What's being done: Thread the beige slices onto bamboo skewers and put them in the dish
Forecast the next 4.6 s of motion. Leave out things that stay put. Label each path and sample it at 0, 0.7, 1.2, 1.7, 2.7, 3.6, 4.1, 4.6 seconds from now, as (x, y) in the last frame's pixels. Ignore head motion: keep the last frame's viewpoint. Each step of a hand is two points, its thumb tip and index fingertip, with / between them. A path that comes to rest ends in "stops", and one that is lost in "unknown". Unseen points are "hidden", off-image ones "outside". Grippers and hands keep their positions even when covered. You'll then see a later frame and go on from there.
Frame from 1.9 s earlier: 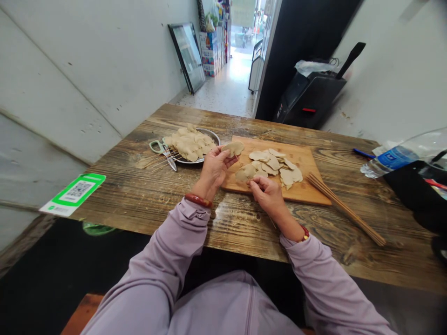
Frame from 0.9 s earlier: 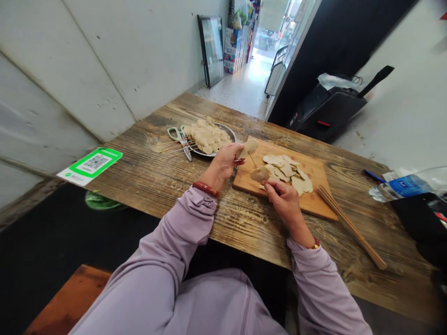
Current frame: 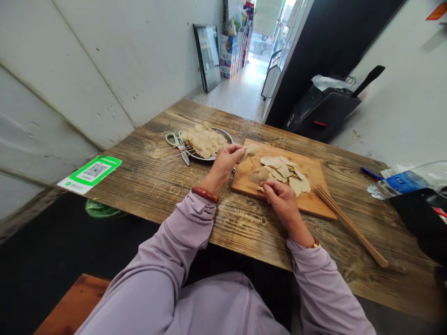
beige slice: (249, 151) (252, 151) (251, 151) (254, 153) (250, 151) (254, 156) stops
left hand: (247, 152)/(246, 154) (244, 153)/(247, 154) (244, 153)/(247, 157) (248, 155)/(249, 161) (251, 147)/(250, 151) (258, 153)/(254, 157) (258, 154)/(254, 159) (260, 155)/(254, 161)

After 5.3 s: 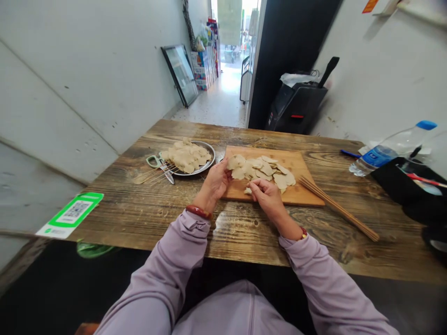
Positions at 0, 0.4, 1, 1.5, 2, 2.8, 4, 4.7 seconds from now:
bamboo skewer with beige slices: (242, 173) (239, 172) (232, 171) (236, 165) (235, 164) (236, 166) (233, 177) (236, 175)
beige slice: (235, 163) (232, 162) (225, 160) (228, 157) (227, 158) (227, 157) (224, 161) (232, 163)
left hand: (232, 155)/(235, 160) (238, 161)/(233, 161) (236, 161)/(230, 157) (234, 162)/(230, 160) (234, 161)/(230, 160) (236, 162)/(231, 163) (223, 154)/(220, 158) (232, 159)/(230, 163)
right hand: (247, 183)/(248, 190) (244, 186)/(243, 192) (245, 189)/(243, 196) (246, 187)/(244, 194) (245, 188)/(242, 194) (245, 187)/(242, 195) (243, 191)/(244, 199) (244, 190)/(245, 198)

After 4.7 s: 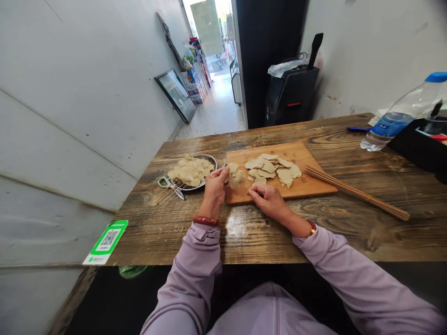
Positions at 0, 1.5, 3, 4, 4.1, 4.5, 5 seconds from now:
bamboo skewer with beige slices: (238, 180) (246, 175) (241, 177) (285, 147) (297, 145) (303, 148) (271, 170)
beige slice: (232, 168) (238, 166) (237, 173) (283, 142) (295, 141) (300, 144) (267, 167)
beige slice: (261, 181) (261, 181) (261, 181) (261, 181) (261, 181) (263, 183) (240, 173)
left hand: (231, 165)/(231, 169) (250, 174)/(242, 168) (239, 169)/(235, 170) (245, 170)/(244, 171) (250, 176)/(249, 178) (257, 187)/(255, 186) (243, 173)/(237, 172)
right hand: (249, 192)/(252, 200) (252, 187)/(251, 190) (251, 190)/(251, 195) (288, 158)/(286, 164) (299, 156)/(298, 162) (304, 158)/(304, 165) (280, 182)/(281, 189)

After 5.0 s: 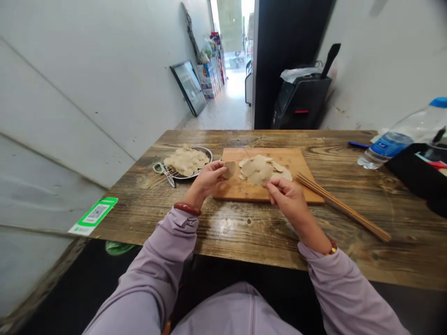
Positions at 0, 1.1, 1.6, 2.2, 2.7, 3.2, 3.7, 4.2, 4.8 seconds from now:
bamboo skewer with beige slices: (258, 171) (243, 189) stops
beige slice: (255, 167) (240, 187) stops
beige slice: (228, 169) (216, 165) (218, 167) (218, 167) (218, 168) (220, 165) (219, 168) stops
left hand: (232, 169)/(228, 168) (222, 171)/(220, 167) stops
right hand: (265, 184)/(266, 191) (250, 201)/(253, 207) (249, 200)/(252, 207) (249, 201)/(251, 207) (250, 201)/(251, 207) (252, 199)/(251, 203) stops

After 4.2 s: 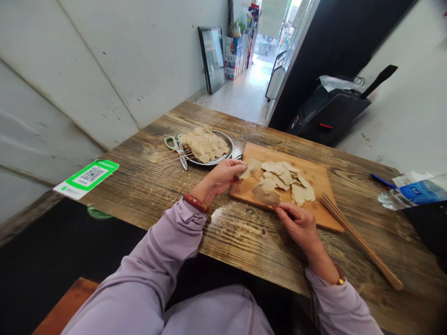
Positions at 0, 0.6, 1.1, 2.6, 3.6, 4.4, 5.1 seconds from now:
bamboo skewer with beige slices: (265, 195) (265, 194) (263, 193) (261, 185) (252, 182) (253, 183) (260, 178)
beige slice: (263, 192) (263, 191) (261, 189) (260, 181) (251, 178) (252, 180) (259, 175)
beige slice: (250, 167) (252, 168) (254, 167) (257, 164) (248, 162) (250, 164) (253, 159)
left hand: (250, 169)/(246, 170) (253, 169)/(251, 172) (253, 167)/(251, 168) (256, 165)/(248, 165) (254, 162)/(248, 162) (256, 164)/(249, 165) (264, 173)/(258, 171)
right hand: (276, 210)/(273, 210) (274, 209)/(270, 210) (272, 209)/(267, 210) (266, 201)/(264, 206) (256, 202)/(254, 207) (258, 201)/(256, 207) (261, 195)/(258, 200)

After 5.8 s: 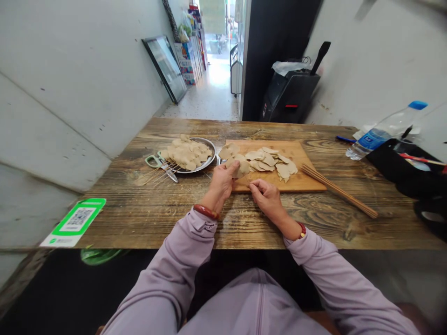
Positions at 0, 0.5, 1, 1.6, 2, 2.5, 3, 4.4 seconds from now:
bamboo skewer with beige slices: (241, 167) (242, 167) (245, 166) (246, 165) (239, 174) (237, 175) (237, 174) (237, 167)
beige slice: (240, 164) (241, 164) (243, 163) (244, 163) (236, 171) (236, 172) (236, 172) (236, 163)
beige slice: (228, 153) (229, 150) (233, 145) (235, 145) (228, 155) (229, 156) (231, 160) (226, 151)
left hand: (243, 160)/(240, 163) (247, 161)/(243, 164) (250, 164)/(247, 162) (255, 168)/(250, 164) (223, 150)/(222, 152) (229, 154)/(226, 158) (230, 155)/(228, 160) (245, 159)/(241, 155)

